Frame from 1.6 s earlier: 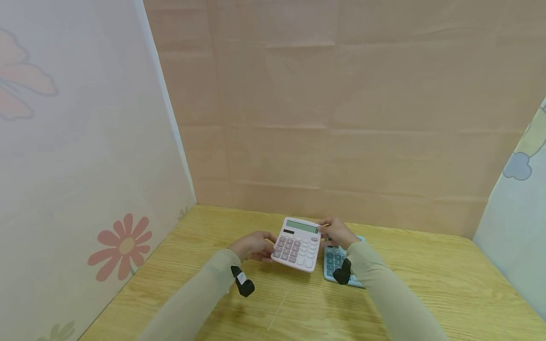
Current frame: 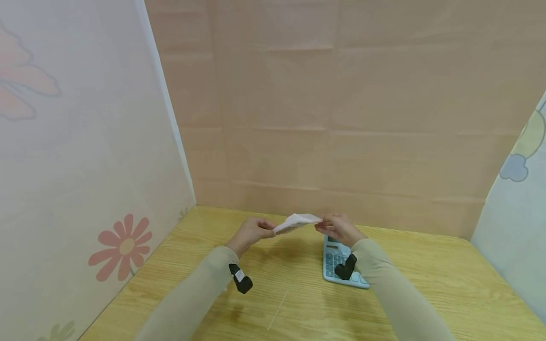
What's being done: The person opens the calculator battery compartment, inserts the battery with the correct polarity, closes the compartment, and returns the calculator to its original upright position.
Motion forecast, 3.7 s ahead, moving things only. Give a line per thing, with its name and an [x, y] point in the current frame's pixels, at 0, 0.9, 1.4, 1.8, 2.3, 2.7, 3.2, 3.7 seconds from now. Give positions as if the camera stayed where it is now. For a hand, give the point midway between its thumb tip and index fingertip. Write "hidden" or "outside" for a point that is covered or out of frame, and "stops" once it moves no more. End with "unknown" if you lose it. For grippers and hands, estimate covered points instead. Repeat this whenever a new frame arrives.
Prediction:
pink calculator: [298, 222] [296, 227] [294, 230] [293, 231] [295, 231] [297, 231] [307, 248] [318, 283]
pink battery cover: hidden [303, 223] [303, 225] [301, 225] [302, 226] [303, 226] [315, 243] [327, 279]
left hand: [280, 234] [278, 232] [272, 229] [272, 231] [274, 232] [276, 235] [285, 252] [294, 285]
right hand: [326, 218] [325, 222] [324, 224] [323, 224] [324, 221] [324, 222] [336, 240] [348, 276]

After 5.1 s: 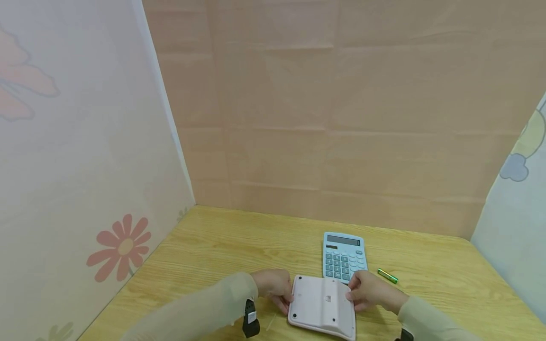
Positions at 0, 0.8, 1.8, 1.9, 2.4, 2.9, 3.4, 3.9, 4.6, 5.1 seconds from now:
right hand: [354, 298] [354, 300] [353, 300] [352, 299] [340, 295] [335, 302] stops

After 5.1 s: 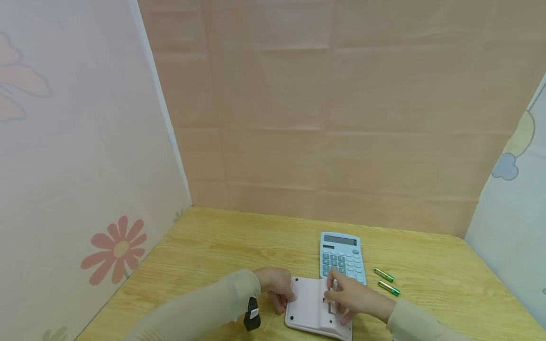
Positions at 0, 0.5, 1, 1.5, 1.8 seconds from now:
pink battery cover: [332, 302] [332, 300] [331, 301] [333, 298] [337, 289]
right hand: [331, 298] [335, 309] [336, 310] [337, 305] [342, 294]

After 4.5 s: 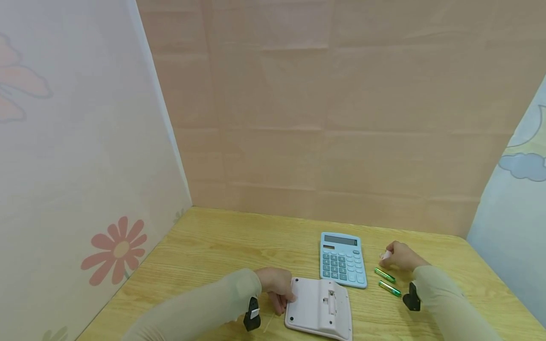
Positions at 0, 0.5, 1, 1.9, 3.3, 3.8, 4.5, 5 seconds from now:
green and gold battery: [390, 289] [390, 289] [390, 289] [390, 289] [382, 284] [382, 284] [382, 281] [362, 272]
right hand: [391, 260] [391, 260] [397, 251] [385, 269] [387, 289] [388, 287] [382, 279] [363, 271]

